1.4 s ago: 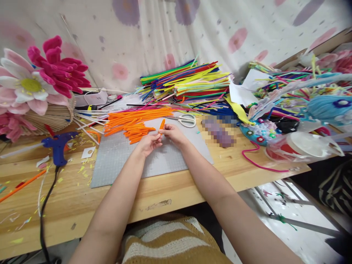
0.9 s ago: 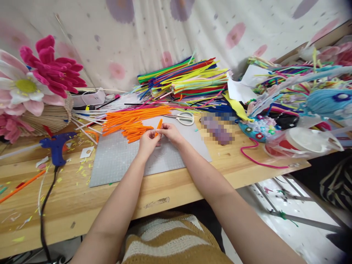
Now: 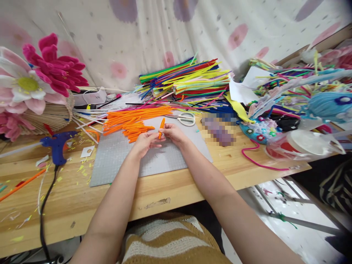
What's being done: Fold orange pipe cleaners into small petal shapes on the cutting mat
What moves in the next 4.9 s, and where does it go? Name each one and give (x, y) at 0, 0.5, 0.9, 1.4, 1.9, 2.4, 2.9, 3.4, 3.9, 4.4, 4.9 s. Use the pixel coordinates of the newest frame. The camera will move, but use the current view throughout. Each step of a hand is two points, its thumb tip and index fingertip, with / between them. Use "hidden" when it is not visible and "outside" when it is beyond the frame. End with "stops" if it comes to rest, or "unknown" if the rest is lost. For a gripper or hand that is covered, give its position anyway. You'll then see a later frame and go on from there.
folded orange pipe cleaner petal: (162, 127) (161, 128) (161, 128) (161, 129) (161, 129) (161, 128) (151, 131) (149, 129) (152, 131) stops
left hand: (160, 134)/(162, 135) (159, 136)/(161, 137) (159, 135)/(162, 135) (159, 136)/(162, 136) (157, 136)/(160, 135) (159, 135)/(161, 135) (155, 129)/(152, 130) (154, 127)/(149, 129) (155, 130)/(154, 131) (155, 126)/(154, 128) (159, 129)/(156, 129)
right hand: (158, 131)/(161, 131) (158, 133)/(161, 132) (158, 131)/(161, 132) (158, 132)/(160, 132) (157, 131)/(160, 131) (158, 130)/(159, 131) (152, 139)/(153, 139) (152, 135)/(157, 138) (153, 135)/(157, 137) (156, 134)/(159, 136) (155, 133)/(156, 133)

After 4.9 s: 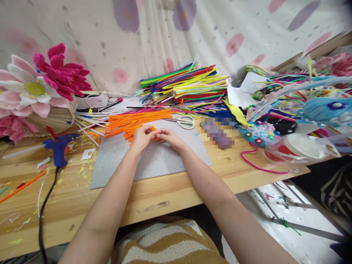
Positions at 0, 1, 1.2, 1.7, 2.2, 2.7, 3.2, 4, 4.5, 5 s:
folded orange pipe cleaner petal: (153, 133) (158, 135) (159, 136) (162, 135) (159, 136) (158, 137) (154, 137) (144, 134) (146, 136) (146, 138)
left hand: (159, 132)/(156, 133) (160, 135)/(157, 138) (161, 136)/(157, 140) (163, 135)/(161, 140) (160, 131)/(157, 137) (159, 132)/(157, 138) (153, 132)/(153, 138) (143, 131)/(142, 140) (144, 132)/(141, 138) (147, 133)/(145, 136)
right hand: (155, 135)/(156, 136) (160, 133)/(162, 137) (160, 134)/(164, 137) (162, 133)/(166, 135) (159, 133)/(163, 136) (157, 135)/(160, 137) (153, 136)/(156, 139) (148, 132)/(148, 140) (151, 137)/(152, 141) (149, 141)/(147, 143)

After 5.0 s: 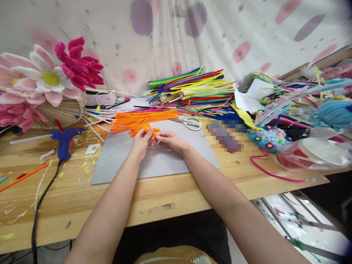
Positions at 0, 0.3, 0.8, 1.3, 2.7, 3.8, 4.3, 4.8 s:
right hand: (156, 137)/(154, 140) (154, 138)/(153, 140) (150, 141)/(152, 144) (151, 140)/(151, 143) (152, 136)/(152, 141) (158, 136)/(158, 137) stops

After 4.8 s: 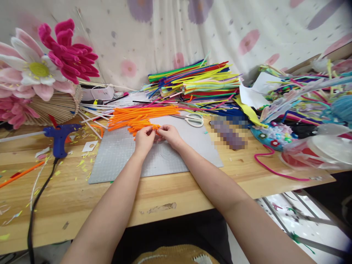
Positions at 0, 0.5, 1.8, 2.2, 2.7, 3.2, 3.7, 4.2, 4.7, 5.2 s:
left hand: (156, 130)/(158, 130) (155, 130)/(156, 126) (156, 129)/(156, 125) (156, 129)/(156, 125) (156, 130)/(155, 125) (157, 129)/(156, 126) (155, 131)/(154, 127) (156, 132)/(155, 129) (157, 130)/(156, 128) (154, 125)/(151, 131)

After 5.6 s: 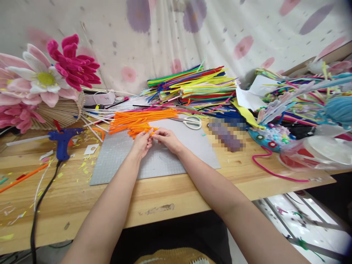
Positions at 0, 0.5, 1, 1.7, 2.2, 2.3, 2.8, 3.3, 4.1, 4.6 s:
left hand: (155, 128)/(151, 134) (152, 126)/(149, 135) (151, 130)/(146, 138) (142, 126)/(141, 133) (152, 128)/(151, 133) (155, 131)/(152, 134) (156, 130)/(154, 135) (156, 132)/(154, 133) (157, 133)/(155, 134) (153, 131)/(150, 131)
right hand: (152, 135)/(153, 139) (154, 136)/(157, 139) (159, 135)/(161, 136) (157, 137)/(159, 137) (153, 139)/(153, 138) (152, 140)/(152, 141) (149, 140)/(155, 143) (150, 140)/(155, 143) (150, 140)/(152, 144) (151, 140)/(153, 141)

